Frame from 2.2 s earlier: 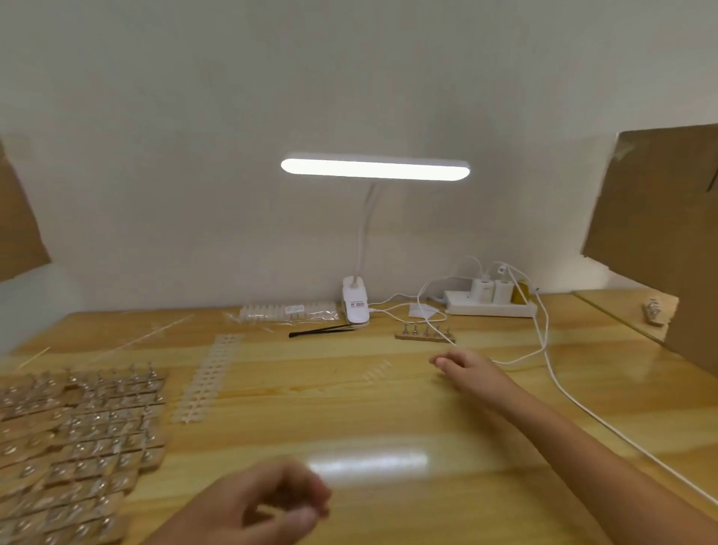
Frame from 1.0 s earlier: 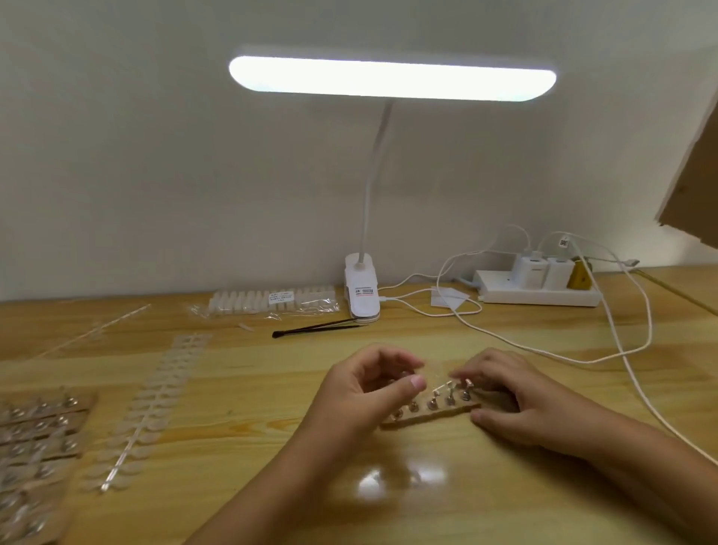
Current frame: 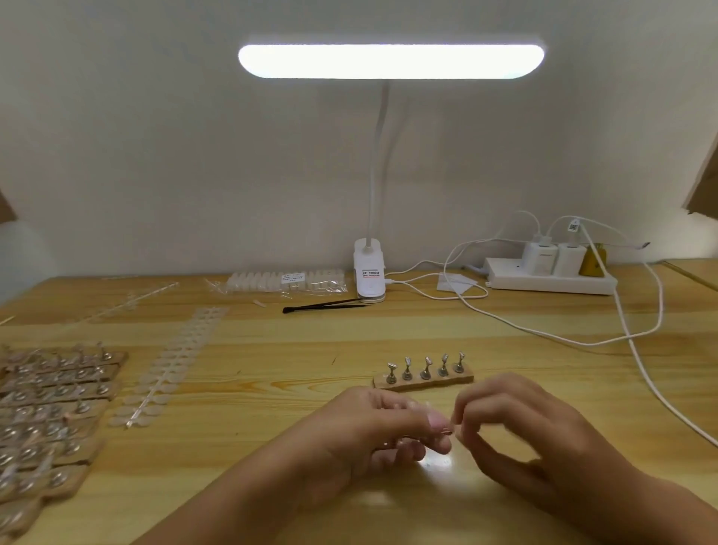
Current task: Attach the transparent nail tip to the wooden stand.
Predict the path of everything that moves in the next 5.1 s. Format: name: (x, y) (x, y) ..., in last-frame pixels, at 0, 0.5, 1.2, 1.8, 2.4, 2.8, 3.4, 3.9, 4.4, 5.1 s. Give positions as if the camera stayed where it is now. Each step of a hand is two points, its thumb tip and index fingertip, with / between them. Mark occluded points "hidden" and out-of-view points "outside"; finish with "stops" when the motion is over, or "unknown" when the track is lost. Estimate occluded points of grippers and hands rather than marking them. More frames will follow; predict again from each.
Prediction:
wooden nail stand with metal pegs: (423, 380) (424, 380) (453, 401) (453, 406) (453, 409) stops
short strip of clear nail tips: (447, 434) (446, 499) (446, 499) (446, 499) (446, 499) (441, 492) (442, 449) (440, 429) (418, 456) (386, 496)
transparent nail tip: hidden hidden (452, 393) (448, 415) (451, 417) (458, 419) stops
transparent nail tip: hidden hidden hidden hidden hidden hidden hidden (458, 418) (471, 382) (462, 383)
left hand: (454, 427)/(457, 432) (445, 415)/(414, 427) (454, 430)/(446, 422) (459, 424)/(446, 428) (463, 422)/(451, 426) (443, 515)/(418, 470) (448, 442)/(446, 446) (440, 417)/(447, 429) (491, 524)/(482, 514) (416, 410)/(442, 407)
right hand: (459, 434)/(459, 432) (474, 392)/(457, 373) (447, 402)/(440, 388) (453, 424)/(439, 411) (448, 423)/(447, 412) (463, 461)/(465, 453) (455, 431)/(448, 419) (463, 418)/(456, 415) (481, 395)/(461, 372) (470, 392)/(464, 387)

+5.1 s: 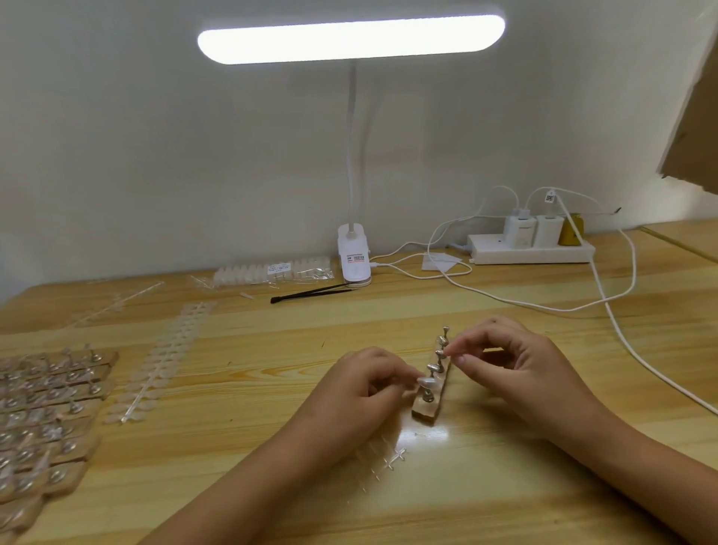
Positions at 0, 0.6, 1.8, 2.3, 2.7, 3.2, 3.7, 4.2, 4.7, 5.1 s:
wooden nail stand with metal pegs: (433, 381) (441, 389) (446, 394) stops
short strip of clear nail tips: (379, 463) (379, 463) hidden (377, 461) (391, 431) (410, 396) (431, 374) (433, 396) (414, 368) (397, 363)
transparent nail tip: (443, 354) (439, 355) (447, 377) stops
transparent nail tip: hidden hidden hidden hidden hidden hidden hidden hidden (437, 367) (463, 333)
left hand: (402, 384)/(427, 379) (438, 354)/(440, 353) (437, 411)/(446, 375) (385, 471)/(387, 416) (382, 426)/(388, 411) (412, 385)/(409, 342) (429, 377)/(427, 375) (437, 407)/(428, 397) (431, 382)/(415, 392) (412, 369)/(411, 372)
right hand: (453, 362)/(445, 358) (451, 366)/(439, 356) (452, 390)/(446, 379) (449, 396)/(448, 378) (462, 369)/(442, 347) (442, 377)/(428, 358) (440, 359)/(434, 361) (446, 379)/(439, 390) (448, 388)/(447, 375) (468, 342)/(472, 334)

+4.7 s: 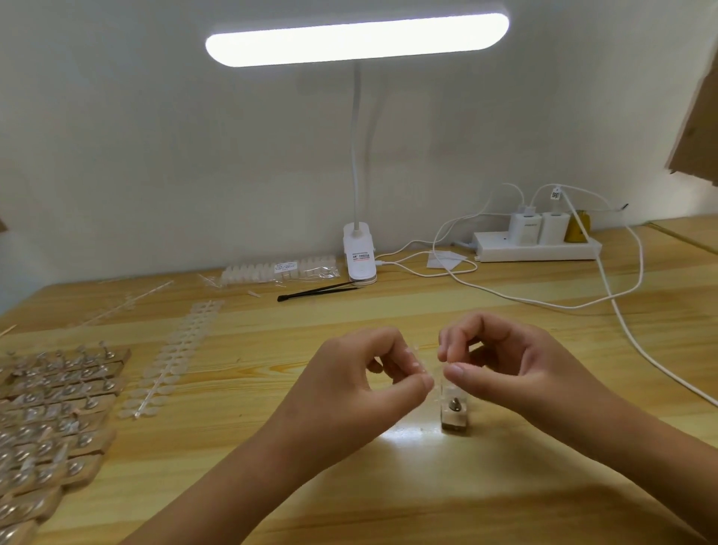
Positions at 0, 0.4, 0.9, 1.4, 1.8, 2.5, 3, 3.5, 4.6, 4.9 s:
short strip of clear nail tips: (420, 363) (403, 359) (409, 347) (397, 343) (397, 350) (407, 355) (427, 369) (418, 355) (416, 344) (413, 339)
transparent nail tip: (442, 362) (468, 329) (454, 348) (456, 349) (454, 357) (471, 359) stops
transparent nail tip: hidden hidden hidden hidden hidden hidden hidden hidden (453, 334) (446, 353)
left hand: (436, 377)/(421, 387) (417, 365)/(416, 368) (409, 346)/(413, 350) (400, 345)/(397, 346) (387, 345)/(392, 346) (397, 348)/(395, 349) (420, 362)/(415, 365) (426, 372)/(421, 377) (424, 348)/(434, 355) (421, 347)/(428, 355)
right hand: (453, 383)/(452, 370) (472, 338)/(476, 330) (455, 359)/(448, 339) (458, 358)/(450, 345) (455, 366)/(447, 354) (473, 327)/(457, 311) (427, 373)/(443, 373) (438, 372)/(453, 370) (454, 340)/(453, 331) (449, 364)/(442, 354)

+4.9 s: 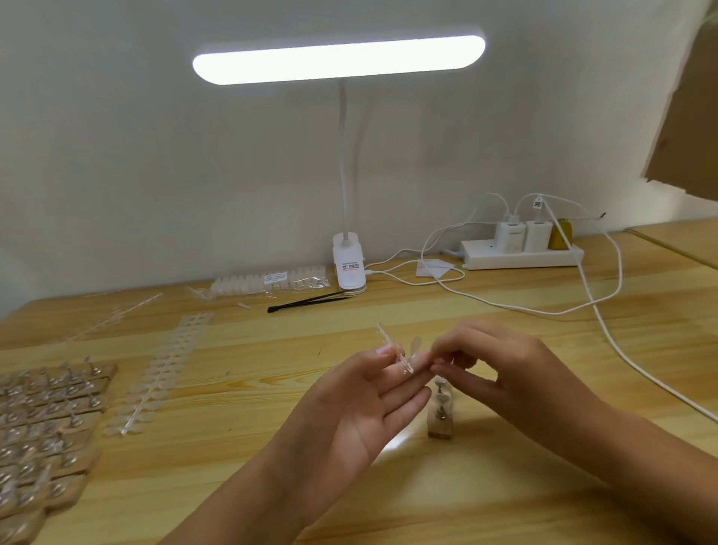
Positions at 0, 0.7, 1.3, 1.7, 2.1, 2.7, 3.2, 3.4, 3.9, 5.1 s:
wooden nail stand with metal pegs: (441, 402) (463, 396) (465, 397) (466, 397) (469, 398) stops
short strip of clear nail tips: (398, 349) (463, 457) (468, 461) (467, 463) (463, 462) (419, 367) (422, 382) hidden hidden hidden
transparent nail tip: (433, 362) (450, 341) (453, 355) (448, 355) (454, 355) hidden hidden hidden hidden hidden
transparent nail tip: hidden hidden hidden hidden hidden hidden hidden hidden (429, 335) (414, 351)
left hand: (406, 357)/(413, 365) (463, 443)/(458, 448) (473, 458)/(468, 457) (470, 457)/(464, 455) (461, 448)/(456, 453) (395, 358)/(396, 362) (419, 378)/(405, 375) (416, 385)/(409, 378) (303, 315)/(313, 300) (409, 370)/(416, 363)
right hand: (436, 373)/(429, 363) (448, 345)/(448, 336) (446, 358)/(454, 356) (440, 358)/(445, 356) (452, 355)/(449, 353) (419, 369)/(418, 363) (421, 391)/(405, 365) (425, 396)/(389, 369) (454, 368)/(417, 339) (409, 361)/(413, 349)

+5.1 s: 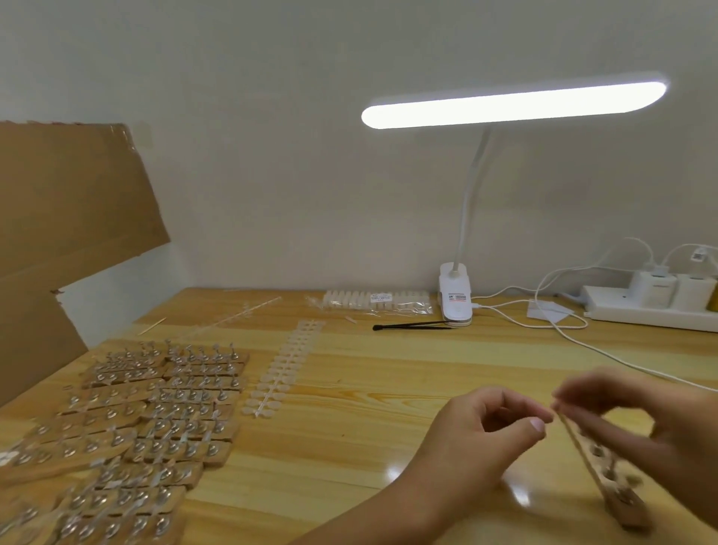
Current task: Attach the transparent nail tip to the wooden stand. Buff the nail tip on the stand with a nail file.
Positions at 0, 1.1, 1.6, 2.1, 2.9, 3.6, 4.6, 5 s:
wooden nail stand with metal pegs: (604, 472) (604, 472) (604, 472) (604, 472) (584, 470) (579, 475) outside outside
transparent nail tip: (556, 403) (576, 396) (580, 398) (579, 401) (568, 402) (550, 404) (534, 424) (542, 433)
pink and purple nail buffer: hidden hidden hidden hidden hidden outside (581, 418) (567, 434)
left hand: (540, 421)/(551, 416) (578, 488)/(593, 456) (577, 491)/(598, 460) (574, 495)/(597, 465) (559, 439)/(572, 419) (556, 420)/(551, 417) (536, 430)/(540, 430) (539, 440)/(544, 440)
right hand: (552, 412)/(554, 400) (574, 400)/(570, 397) (578, 402)/(578, 398) (575, 405)/(580, 401) unknown

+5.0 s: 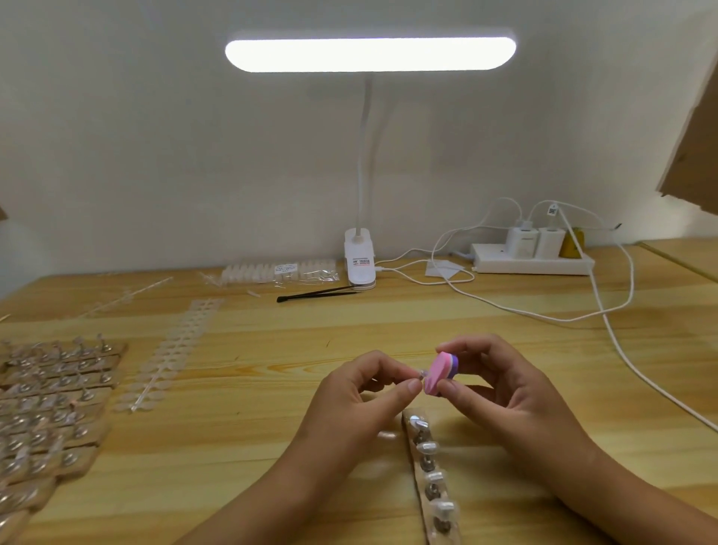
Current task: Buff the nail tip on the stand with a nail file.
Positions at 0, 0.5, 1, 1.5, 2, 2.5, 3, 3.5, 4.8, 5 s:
transparent nail tip: (423, 375) (425, 377) (413, 365) (412, 366) (425, 382) (423, 379) (419, 374) (422, 384) (429, 390) (430, 389)
pink and purple nail buffer: (441, 372) (441, 371) (461, 368) (451, 372) (438, 379) (440, 373) (437, 374) (437, 377) (438, 379) (437, 384)
left hand: (421, 382)/(424, 381) (423, 384)/(425, 384) (415, 377)/(419, 370) (415, 378)/(415, 371) (423, 387)/(424, 386) (422, 386)/(424, 384) (417, 383)/(423, 382) (423, 391)/(424, 389) (426, 401)/(428, 395) (427, 402)/(428, 394)
right hand: (446, 392)/(439, 351) (445, 387)/(437, 347) (463, 368)/(464, 348) (445, 390)/(447, 371) (451, 395)/(438, 358) (451, 392)/(440, 356) (449, 389)/(438, 354) stops

